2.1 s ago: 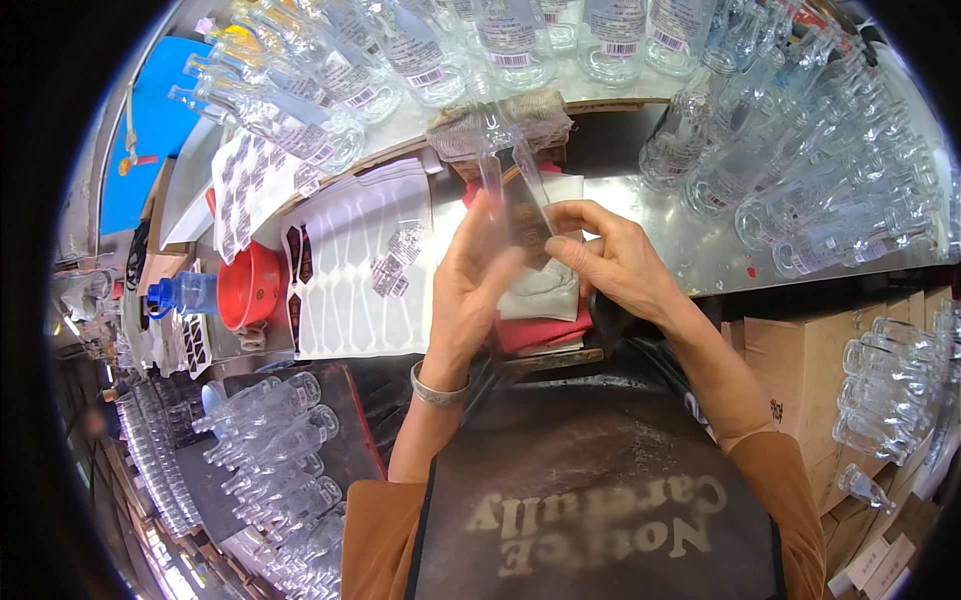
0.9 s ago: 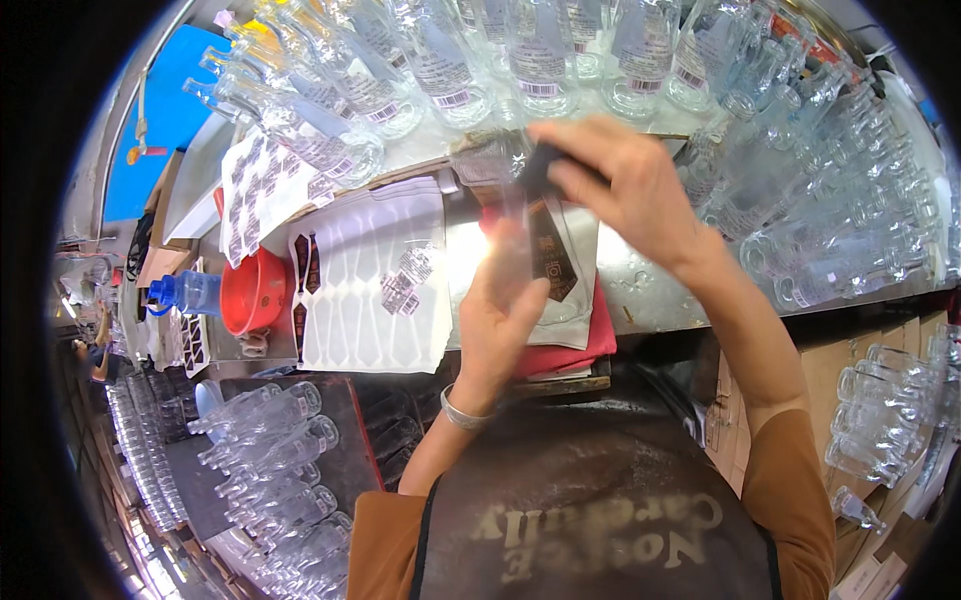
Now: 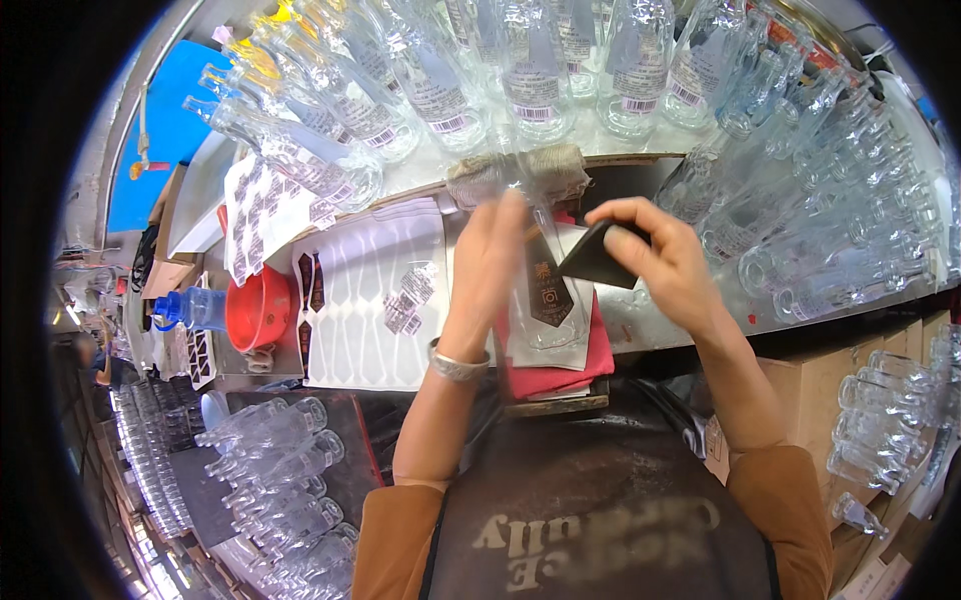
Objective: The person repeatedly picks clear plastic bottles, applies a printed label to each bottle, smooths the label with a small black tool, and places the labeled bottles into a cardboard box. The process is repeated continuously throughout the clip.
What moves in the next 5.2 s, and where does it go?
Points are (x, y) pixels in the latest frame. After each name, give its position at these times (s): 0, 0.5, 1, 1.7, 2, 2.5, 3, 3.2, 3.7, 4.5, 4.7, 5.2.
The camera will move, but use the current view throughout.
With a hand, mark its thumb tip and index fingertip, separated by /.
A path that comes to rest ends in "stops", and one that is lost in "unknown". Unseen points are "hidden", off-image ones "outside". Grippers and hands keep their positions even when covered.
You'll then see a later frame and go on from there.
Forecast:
black squeegee card: (601, 256) (594, 266) (594, 266) (577, 208) (566, 190) (534, 220) (544, 243) (547, 252) (541, 206) (543, 196) (543, 193) (641, 318)
left hand: (508, 198)/(518, 217) (515, 178)/(548, 220) (500, 186)/(550, 218) (481, 238)/(499, 214) (560, 352)/(498, 251) (563, 345)/(484, 263) (552, 352)/(483, 262) (545, 349)/(482, 260) (547, 351)/(487, 263) (560, 349)/(490, 262) (556, 347)/(485, 263) (570, 345)/(488, 255)
right hand: (609, 242)/(588, 234) (536, 193)/(549, 227) (522, 188)/(557, 231) (585, 197)/(575, 164) (570, 196)/(554, 164) (553, 253)/(538, 239) (554, 332)/(540, 317) (578, 285)/(566, 267) (557, 193)/(543, 150) (544, 340)/(539, 330) (556, 219)/(542, 196) (624, 259)/(594, 287)

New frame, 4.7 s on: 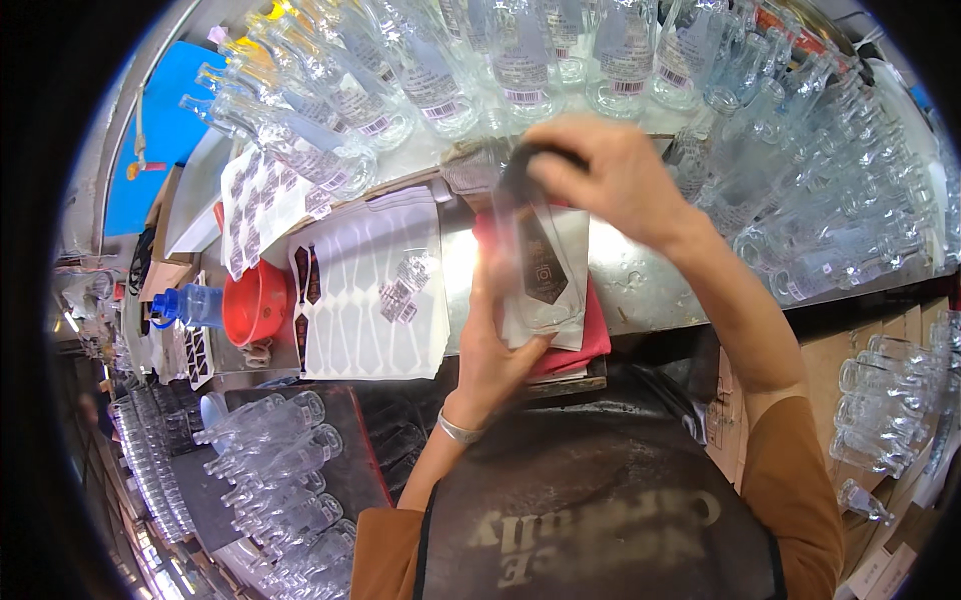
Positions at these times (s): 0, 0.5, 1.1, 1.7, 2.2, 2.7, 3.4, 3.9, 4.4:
black squeegee card: (533, 172) (636, 298) hidden hidden hidden hidden hidden hidden hidden
dark tie-shaped label: (542, 262) (525, 253) (543, 239) (543, 239) (543, 239) (543, 239) (543, 239) (537, 243) hidden
clear barcode label: hidden hidden hidden hidden (263, 210) (257, 210) (272, 253) (480, 190) (539, 255)
left hand: (551, 330)/(478, 247) (565, 326)/(480, 237) (266, 259)/(247, 252) (217, 235)/(221, 247) (257, 173)/(244, 180) (272, 189)/(246, 187) (271, 269)/(274, 267) (486, 247)/(485, 232) (536, 281)/(530, 226)
right hand: (547, 198)/(532, 176) (616, 238)/(587, 269) (635, 275)/(633, 247) (636, 258)/(635, 234) (644, 260)/(644, 237) (641, 265)/(641, 242) (609, 325)/(612, 257) (566, 323)/(573, 252) (563, 324)/(572, 252)

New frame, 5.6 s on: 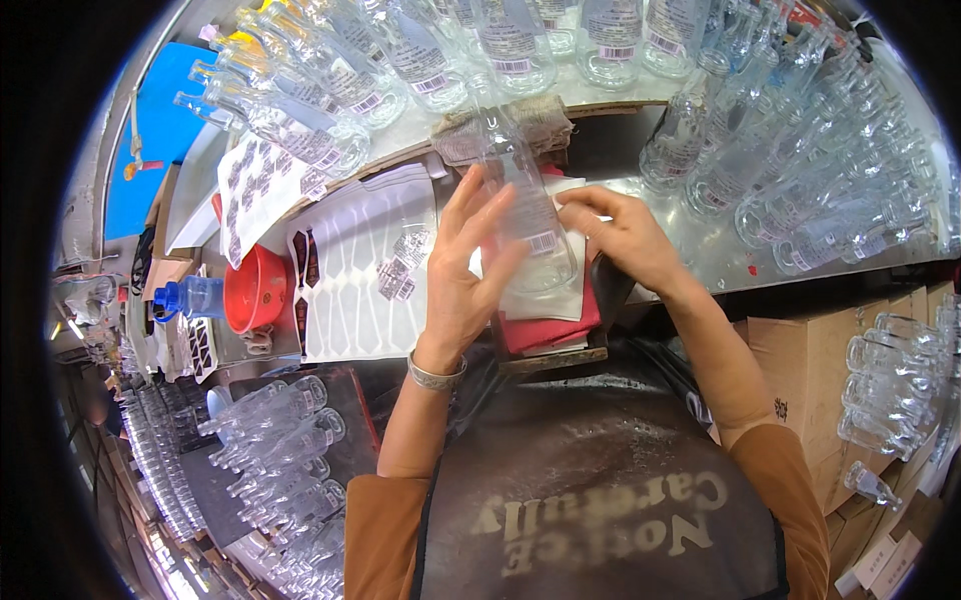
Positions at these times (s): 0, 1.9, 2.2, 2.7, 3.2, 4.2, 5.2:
black squeegee card: (608, 279) hidden hidden (527, 173) (576, 137) (466, 136) (577, 118)
left hand: (523, 246)/(510, 189) (560, 287)/(452, 214) (553, 293)/(453, 217) (533, 297)/(492, 223) (533, 297)/(490, 224) (557, 292)/(507, 229) (488, 218)/(455, 180)
right hand: (570, 207)/(562, 204) (509, 221)/(505, 212) (518, 243)/(511, 233) (541, 178)/(535, 158) (582, 135)/(581, 111) (499, 164)/(505, 146) (580, 119)/(565, 95)

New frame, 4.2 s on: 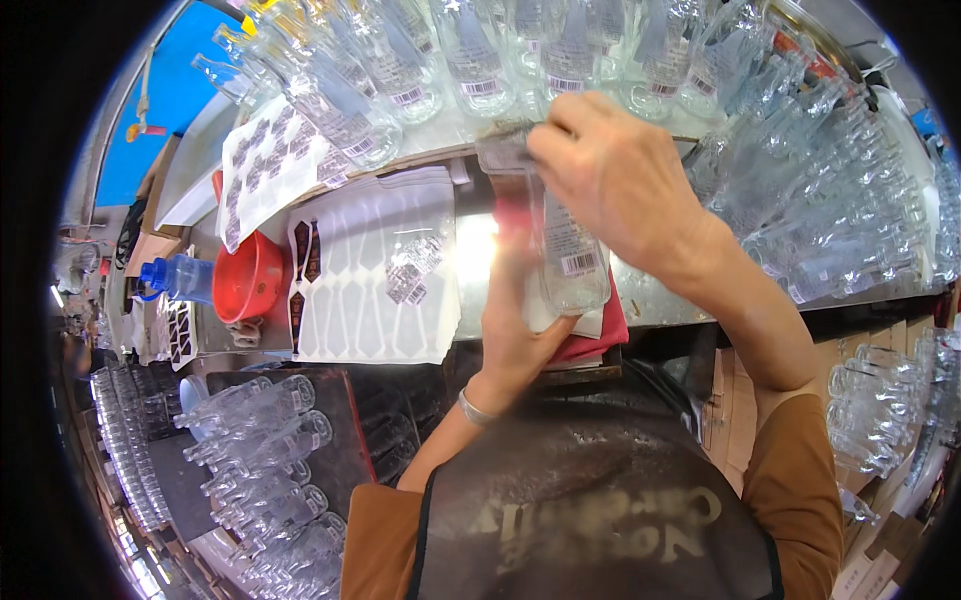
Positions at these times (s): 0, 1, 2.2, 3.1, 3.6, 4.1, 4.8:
clear glass bottle: (568, 237) (549, 238) (827, 523) (832, 531) stops
black squeegee card: (521, 145) (620, 145) (821, 540) (838, 476) (833, 499) (878, 463) (857, 460)
clear glass bottle: hidden hidden (848, 449) (847, 451) (839, 471) (713, 342) (497, 212)
clear barcode label: (572, 247) (559, 251) (821, 521) hidden hidden hidden hidden
left hand: (576, 309)/(535, 243) (519, 230)/(483, 187) (740, 364)/(753, 310) (740, 373)/(752, 330) (718, 381)/(748, 342) (741, 420)/(751, 330) (498, 177)/(502, 168)
right hand: (550, 178)/(558, 161) (624, 146)/(611, 121) (852, 529)/(848, 537) (868, 457)/(871, 465) (869, 472)/(870, 476) (908, 439)/(917, 443) (882, 444)/(889, 452)

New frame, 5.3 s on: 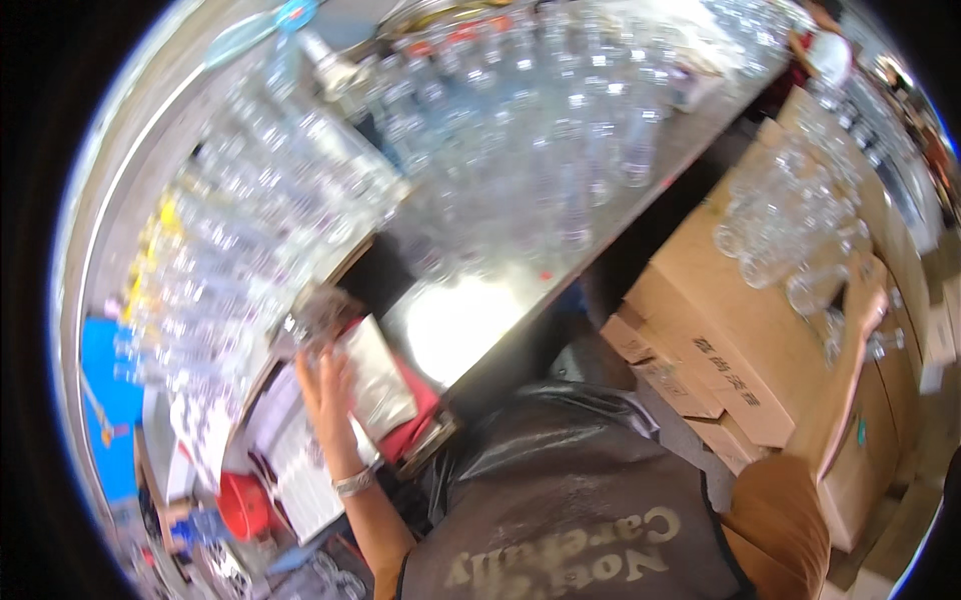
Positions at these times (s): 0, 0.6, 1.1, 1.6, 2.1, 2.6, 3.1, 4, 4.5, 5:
black squeegee card: (766, 271) (517, 287) (447, 344) hidden hidden hidden hidden hidden hidden hidden
clear glass bottle: (365, 378) (358, 371) (344, 370) (346, 371) (352, 360) stops
clear glass bottle: (826, 282) (481, 278) (460, 273) stops
dark tie-shaped label: hidden (259, 467) (259, 467) (259, 467) (259, 467) (259, 467) (279, 473) (301, 491) (297, 374) (322, 375)
left hand: (323, 365)/(304, 349) (403, 408)/(324, 381) (388, 418)/(325, 395) (397, 418)/(340, 387) (367, 432)/(318, 413) (353, 487)/(320, 484) (338, 477)/(306, 473) (313, 493)/(324, 488) (356, 393)/(347, 383) (352, 375)/(321, 340)
right hand: (856, 256)/(868, 257) (453, 237)/(465, 207) (420, 355)/(393, 304) (391, 387)/(383, 362) (416, 371)/(400, 353) (432, 348)/(422, 337) (428, 349)/(421, 339) (441, 341)/(434, 333) (400, 377)/(382, 350) (365, 377)/(357, 334)

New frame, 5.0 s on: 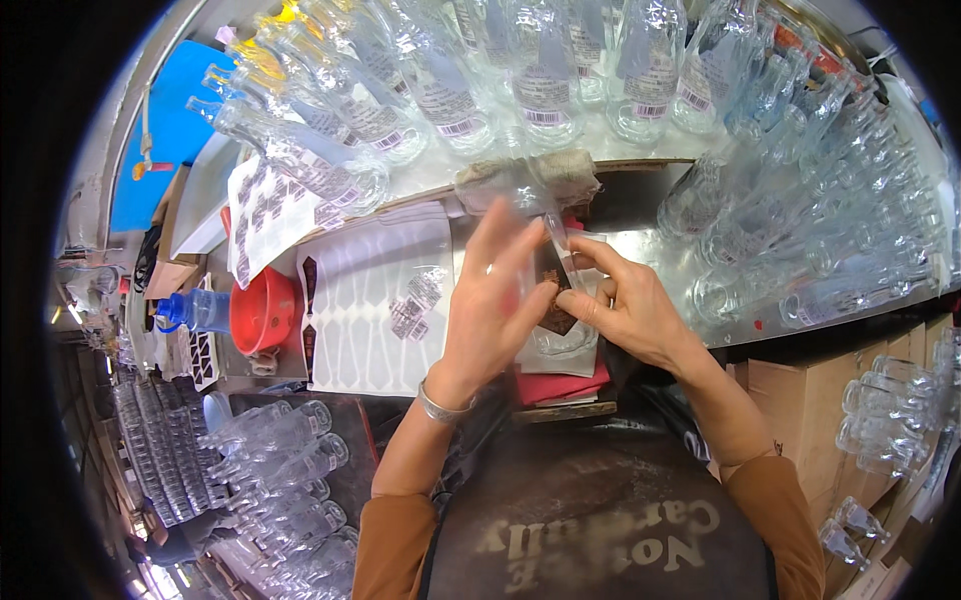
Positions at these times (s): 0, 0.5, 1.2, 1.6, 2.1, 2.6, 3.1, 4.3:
black squeegee card: hidden hidden hidden hidden hidden hidden (611, 245) (550, 170)
left hand: (544, 285)/(539, 222) (544, 284)/(534, 220) (540, 307)/(504, 239) (542, 308)/(508, 239) (536, 268)/(520, 208) (545, 270)/(528, 209) (545, 273)/(521, 208) (557, 275)/(490, 198)
right hand: (562, 299)/(571, 239) (561, 300)/(570, 244) (571, 294)/(566, 258) (571, 298)/(566, 260) (567, 291)/(565, 256) (568, 294)/(565, 259) (610, 222)/(616, 190) (546, 161)/(528, 130)

